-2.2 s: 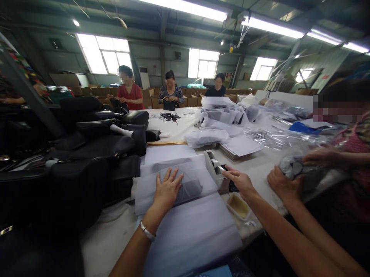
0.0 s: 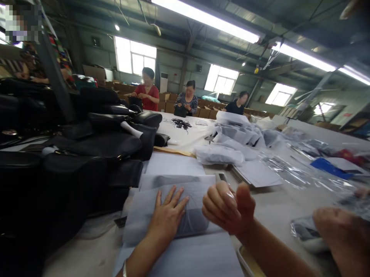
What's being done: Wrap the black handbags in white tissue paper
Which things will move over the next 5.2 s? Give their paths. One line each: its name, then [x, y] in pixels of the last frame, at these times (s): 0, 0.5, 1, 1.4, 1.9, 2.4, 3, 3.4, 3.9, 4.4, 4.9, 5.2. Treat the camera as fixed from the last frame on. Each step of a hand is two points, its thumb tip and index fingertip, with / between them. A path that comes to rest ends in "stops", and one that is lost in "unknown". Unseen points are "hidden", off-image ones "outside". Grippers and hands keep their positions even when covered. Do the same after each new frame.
strip of clear tape: [230, 194] [206, 189] [197, 187] [192, 186] [190, 186] [194, 185] [194, 185] [194, 185] hidden hidden hidden hidden
strip of clear tape: hidden hidden hidden hidden hidden hidden [242, 211] [246, 242] [249, 229] [174, 195] [167, 181] hidden

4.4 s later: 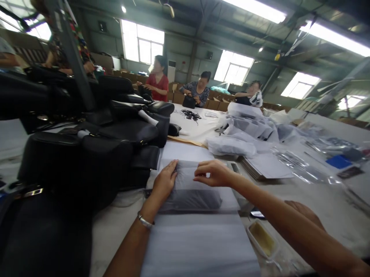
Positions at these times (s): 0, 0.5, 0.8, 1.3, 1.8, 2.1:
tissue-wrapped black handbag: [191, 189] [189, 188] [190, 187] [195, 188] [199, 166] [198, 155]
strip of clear tape: [194, 177] [183, 166] hidden hidden hidden hidden
left hand: [175, 172]/[178, 160] [174, 172]/[178, 161] [175, 172]/[177, 161] [198, 179]/[199, 168] [193, 176]/[191, 154] [185, 155]/[175, 137]
right hand: [196, 180]/[196, 180] [184, 173]/[186, 161] [198, 156]/[200, 155] [204, 213]/[198, 186] [209, 177]/[205, 164] [213, 159]/[223, 142]

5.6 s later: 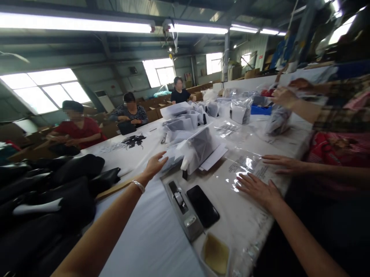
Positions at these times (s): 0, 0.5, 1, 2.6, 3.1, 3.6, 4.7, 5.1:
tissue-wrapped black handbag: [198, 149] [198, 149] [198, 149] [204, 144] hidden hidden hidden hidden
white tissue-wrapped bundle: [172, 156] [166, 159] [175, 147] [173, 144] stops
left hand: [168, 157]/[167, 152] [167, 174]/[166, 158] [161, 149]/[164, 142] [202, 142]/[202, 136] unknown

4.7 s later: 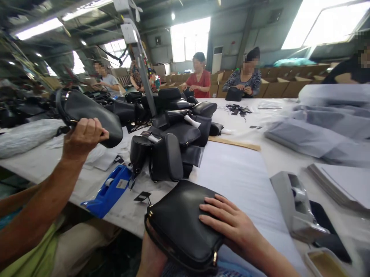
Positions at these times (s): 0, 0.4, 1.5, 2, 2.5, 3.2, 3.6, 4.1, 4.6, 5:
black leather handbag: [185, 223] [238, 195] [239, 185] [239, 185] [239, 182] stops
white tissue paper sheet: [240, 185] [240, 185] [240, 185] [240, 185] [240, 185] [240, 185] [240, 185] [240, 185] [240, 185] [238, 154]
left hand: [155, 215]/[168, 206] [196, 188]/[195, 176] [213, 195]/[211, 176] [193, 182]/[197, 177] [235, 198]/[241, 180] [231, 194]/[236, 180] [227, 193]/[237, 179] [221, 196]/[234, 180] [223, 201]/[235, 180] [228, 157]/[237, 143]
right hand: [215, 231]/[201, 220] [277, 211]/[262, 200] [260, 191]/[263, 179] [260, 190]/[263, 179] [270, 198]/[267, 187] [311, 270]/[318, 263] [325, 226]/[325, 220] [241, 151]/[239, 149] [244, 147]/[241, 149] [254, 159]/[249, 156]

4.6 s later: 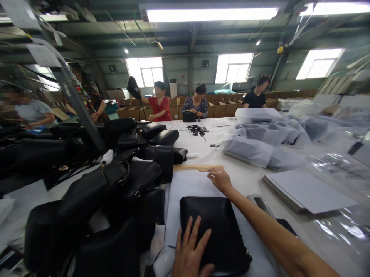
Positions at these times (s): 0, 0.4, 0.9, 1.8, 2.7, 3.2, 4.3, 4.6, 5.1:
black leather handbag: [214, 233] [215, 239] [217, 247] [217, 255] outside [220, 268] stops
white tissue paper sheet: [195, 187] [207, 188] [209, 208] [217, 206] [218, 242] [220, 246] [215, 252] [218, 258] [217, 271]
left hand: [204, 269]/[209, 230] [195, 201]/[201, 183] [201, 216]/[206, 216] [198, 218]/[207, 215] outside/[219, 269] outside outside outside outside
right hand: [209, 175]/[207, 176] [222, 196]/[216, 193] [226, 213]/[216, 202] [243, 252]/[239, 228] [253, 264]/[232, 242] [286, 276]/[258, 253] outside outside outside

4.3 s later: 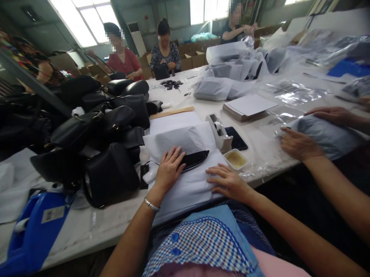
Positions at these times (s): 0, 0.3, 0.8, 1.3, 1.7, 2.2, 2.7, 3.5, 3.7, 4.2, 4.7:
white tissue paper sheet: [179, 145] [179, 145] [178, 149] [181, 150] [180, 150] [181, 148] [182, 148] [180, 146] [178, 150] [178, 151] [177, 153]
left hand: [184, 164]/[185, 153] [185, 163]/[185, 153] [182, 166]/[184, 147] [178, 154]/[180, 152] [174, 154]/[177, 153] [166, 157]/[172, 153] [169, 148]/[169, 143] [167, 142]/[170, 132] [180, 151]/[185, 146] [175, 151]/[184, 142] [175, 151]/[184, 142]
right hand: [213, 190]/[209, 183] [209, 181]/[207, 183] [197, 145]/[196, 146] [190, 151]/[183, 144] [184, 162]/[180, 143] [196, 145]/[190, 146] [195, 137]/[195, 135] [196, 135]/[193, 128] [197, 135]/[194, 127] [226, 132]/[226, 134] [229, 127]/[228, 128]

